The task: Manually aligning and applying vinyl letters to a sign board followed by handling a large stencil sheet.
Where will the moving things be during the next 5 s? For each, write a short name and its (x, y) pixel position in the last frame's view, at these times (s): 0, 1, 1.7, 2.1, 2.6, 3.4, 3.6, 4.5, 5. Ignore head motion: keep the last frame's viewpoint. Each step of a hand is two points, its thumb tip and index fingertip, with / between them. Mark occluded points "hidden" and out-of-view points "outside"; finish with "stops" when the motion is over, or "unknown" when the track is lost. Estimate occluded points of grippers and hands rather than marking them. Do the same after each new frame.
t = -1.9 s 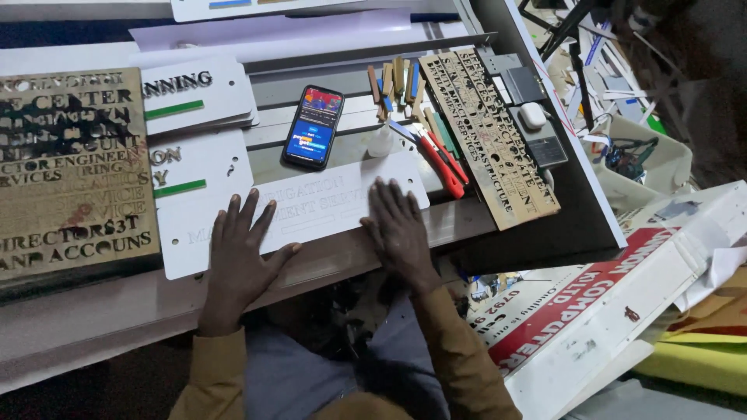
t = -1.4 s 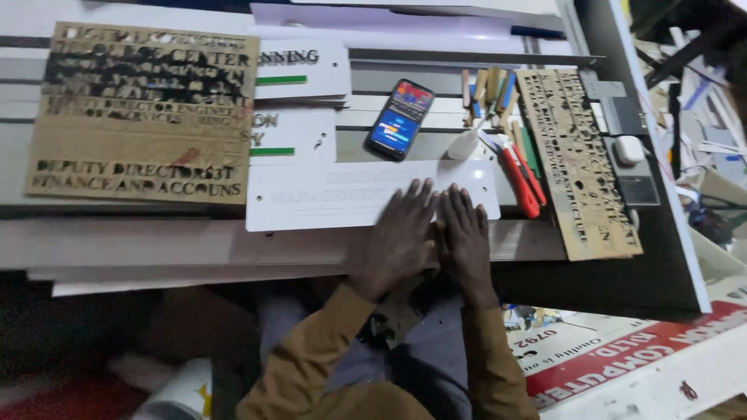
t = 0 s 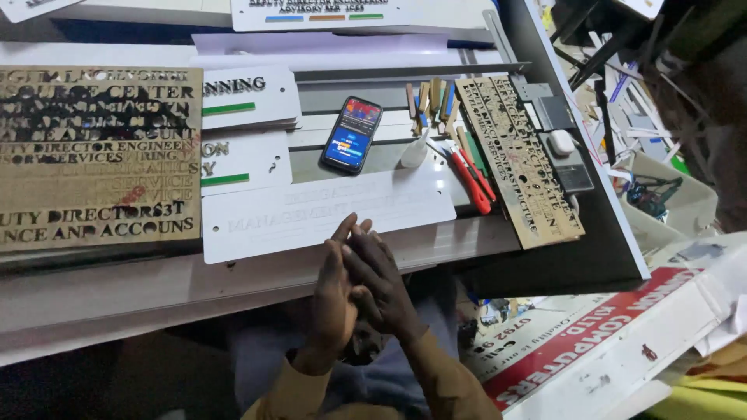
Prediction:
large square brown stencil sheet with cut-out lettering: (93, 157) (93, 157) (93, 157) (93, 157) (93, 157) (37, 161) (44, 166) (90, 137) (70, 156)
left hand: (327, 248)/(356, 218) (356, 233)/(363, 222) (333, 245)/(337, 241) (321, 254)/(328, 253) (218, 257)/(224, 247) (183, 259)/(169, 247) (180, 258)/(162, 251) (154, 217)/(130, 212) (181, 236)/(160, 228)
right hand: (355, 288)/(348, 248) (376, 255)/(377, 245) (378, 264)/(377, 253) (335, 276)/(330, 269) (251, 278)/(246, 274) (223, 222)/(226, 201) (243, 210)/(240, 194) (197, 217)/(220, 180) (221, 224)/(237, 183)

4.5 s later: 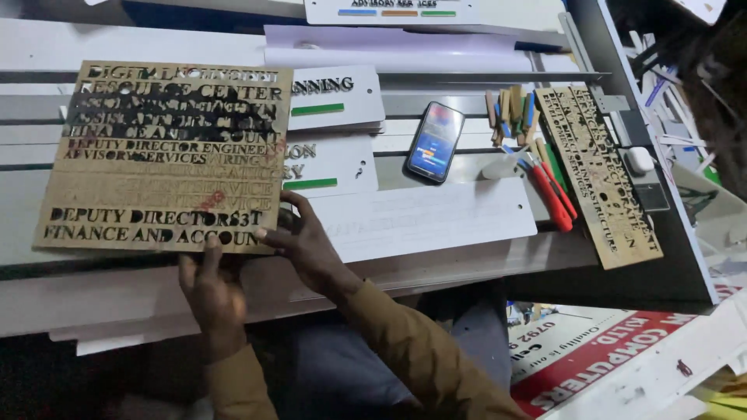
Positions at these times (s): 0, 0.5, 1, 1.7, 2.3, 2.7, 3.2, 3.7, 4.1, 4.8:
large square brown stencil sheet with cut-out lettering: (169, 156) (159, 170) (211, 181) (349, 233) (411, 240) (387, 247) (332, 201) (264, 222) (247, 221) (215, 234)
left hand: (212, 231)/(187, 222) (234, 248)/(212, 237) (278, 263)/(266, 255) (269, 292)/(261, 258) (314, 287)/(312, 260) (276, 296)/(282, 264) (318, 294)/(320, 260) (325, 292)/(303, 279) (326, 296)/(300, 282) (291, 325)/(271, 315)
right hand: (254, 232)/(273, 191) (275, 239)/(290, 195) (336, 238)/(342, 192) (464, 258)/(460, 215) (511, 251)/(497, 226) (489, 246)/(476, 220) (449, 236)/(441, 209) (404, 242)/(397, 216) (400, 233)/(398, 209) (372, 235)/(374, 232)

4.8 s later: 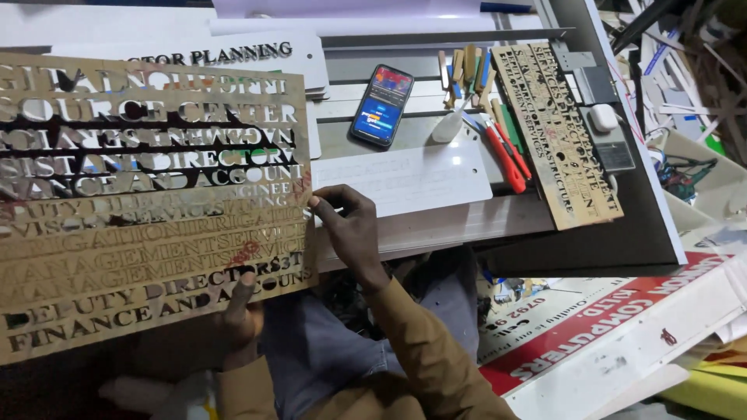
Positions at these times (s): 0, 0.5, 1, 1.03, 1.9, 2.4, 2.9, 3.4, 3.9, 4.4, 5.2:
large square brown stencil sheet with cut-out lettering: (146, 201) (124, 232) (105, 236) (106, 232) (115, 223) (130, 209) (133, 204) (158, 205) (153, 202) (152, 203) (150, 215)
left hand: (256, 297)/(237, 288) (247, 308)/(241, 297) (242, 315)/(229, 297) (244, 311)/(231, 296) (243, 307)/(244, 284) (268, 319)/(258, 315) (278, 296)/(263, 302) (277, 297)/(279, 292) (276, 290)/(284, 286) (275, 289)/(288, 286) (273, 276)/(280, 268)
right hand: (309, 198)/(313, 196) (294, 209)/(299, 214) (272, 225)/(271, 218) (273, 225)/(273, 216) (270, 229)/(269, 218) (298, 222)/(301, 227) (310, 212)/(311, 211) (324, 211)/(329, 212) (327, 206)/(328, 203) (321, 207)/(324, 205) (325, 216)/(327, 214)

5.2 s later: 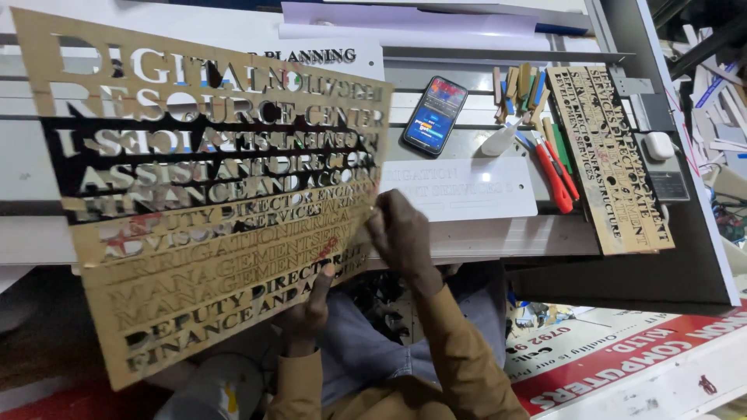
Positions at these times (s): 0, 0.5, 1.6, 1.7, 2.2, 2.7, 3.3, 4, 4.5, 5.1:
large square brown stencil sheet with cut-out lettering: (222, 192) (226, 187) (257, 161) (268, 158) (235, 156) (203, 177) (231, 178) (258, 169) (280, 168) (293, 158)
left hand: (321, 263)/(332, 255) (317, 280)/(340, 268) (345, 247)/(325, 235) (349, 241)/(328, 228) (314, 237)/(287, 237) (290, 258)/(274, 242) (294, 264)/(270, 250) (310, 273)/(305, 253) (320, 275)/(297, 254) (325, 282)/(317, 269)
right hand: (376, 211)/(377, 210) (392, 198)/(395, 190) (392, 201)/(390, 203) (393, 198)/(392, 200) (411, 195)/(411, 184) (387, 191)/(384, 182) (398, 198)/(398, 189) (434, 204)/(431, 196) (414, 200)/(410, 195) (416, 206)/(412, 203)

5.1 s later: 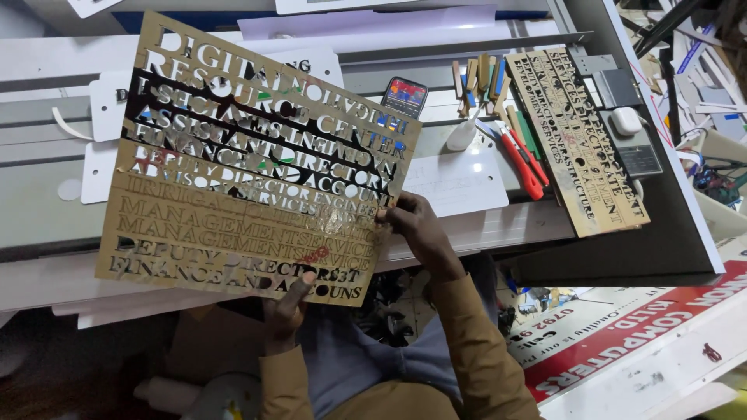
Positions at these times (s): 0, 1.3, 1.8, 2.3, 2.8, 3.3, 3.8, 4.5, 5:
large square brown stencil sheet with cut-out lettering: (257, 175) (248, 171) (246, 165) (248, 163) (267, 170) (279, 180) (277, 183) (228, 159) (224, 146)
left hand: (309, 293)/(299, 281) (303, 286)/(299, 275) (300, 281)/(295, 274) (292, 272)/(293, 262) (280, 277)/(270, 256) (279, 276)/(263, 245) (277, 279)/(262, 248) (293, 284)/(266, 243) (315, 266)/(287, 227)
right hand: (379, 211)/(377, 208) (374, 216)/(373, 206) (379, 215)/(373, 209) (381, 207)/(378, 206) (391, 207)/(385, 205) (378, 212)/(376, 203) (365, 214)/(365, 205) (363, 206)/(371, 183) (357, 197)/(359, 181)

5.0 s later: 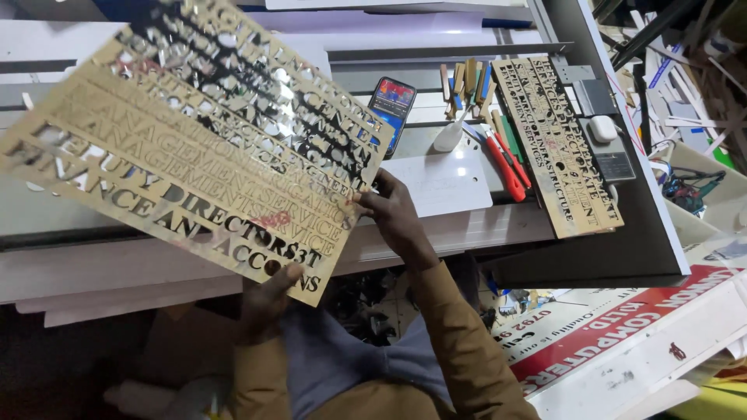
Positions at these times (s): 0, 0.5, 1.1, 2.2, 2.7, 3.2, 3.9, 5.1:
large square brown stencil sheet with cut-out lettering: (210, 140) (237, 182) (243, 181) (240, 192) (240, 205) (235, 206) (242, 205) (243, 203)
left hand: (302, 263)/(274, 224) (236, 258)/(233, 229) (237, 267)/(252, 226) (256, 257)/(279, 232) (265, 257)/(294, 234) (271, 260)/(298, 240) (290, 271)/(298, 249) (304, 267)/(311, 247)
right hand: (346, 195)/(348, 179) (324, 211)/(325, 208) (307, 237)/(310, 228) (307, 233)/(309, 231) (330, 240)/(326, 241) (330, 249)/(320, 254) (322, 262)/(317, 257) (315, 265)/(315, 258)

